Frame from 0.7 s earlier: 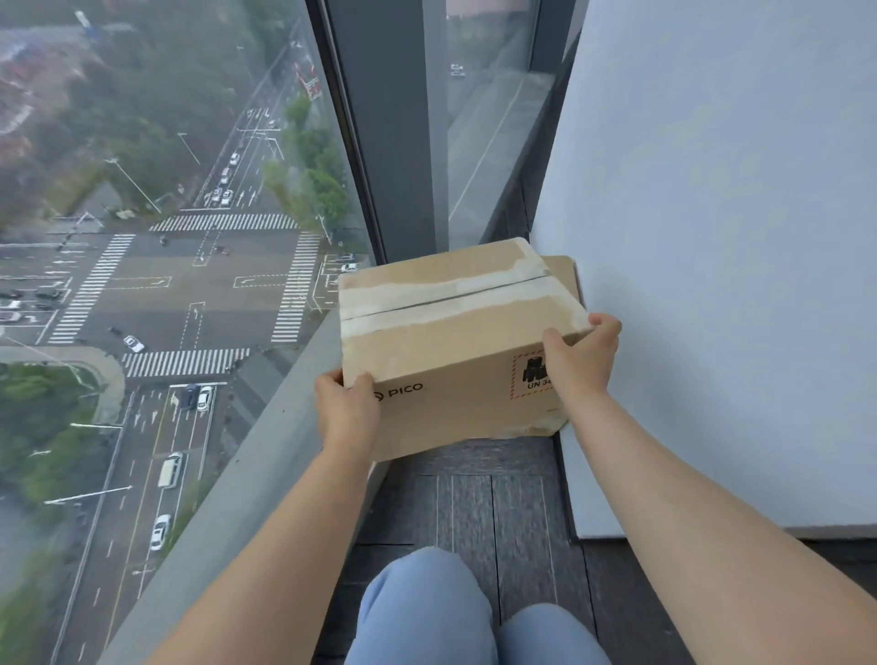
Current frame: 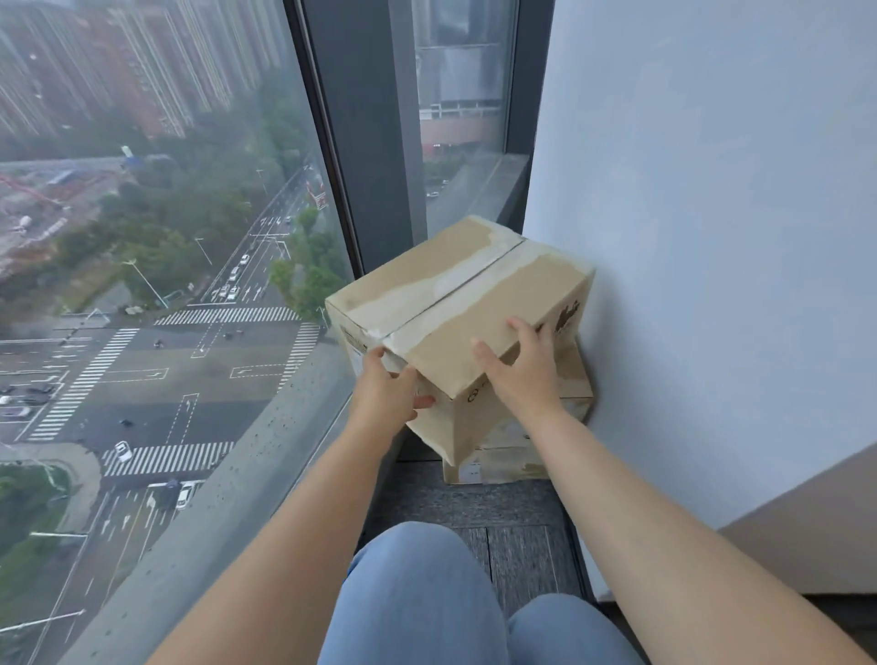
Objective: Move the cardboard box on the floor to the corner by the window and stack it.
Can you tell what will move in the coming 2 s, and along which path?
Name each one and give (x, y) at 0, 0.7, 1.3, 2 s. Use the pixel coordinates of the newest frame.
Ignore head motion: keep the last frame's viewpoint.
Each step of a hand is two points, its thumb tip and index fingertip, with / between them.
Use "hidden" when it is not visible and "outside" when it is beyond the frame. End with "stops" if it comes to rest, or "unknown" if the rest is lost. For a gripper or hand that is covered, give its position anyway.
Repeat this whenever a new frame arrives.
taped brown PICO cardboard box: (460, 329) (470, 311) (519, 302) (534, 284)
left hand: (408, 365)/(382, 342) (385, 313)/(349, 304) (436, 318)/(435, 316) (464, 298)/(446, 286)
right hand: (473, 339)/(506, 315) (515, 371)/(532, 324) (585, 322)/(605, 303) (598, 297)/(617, 273)

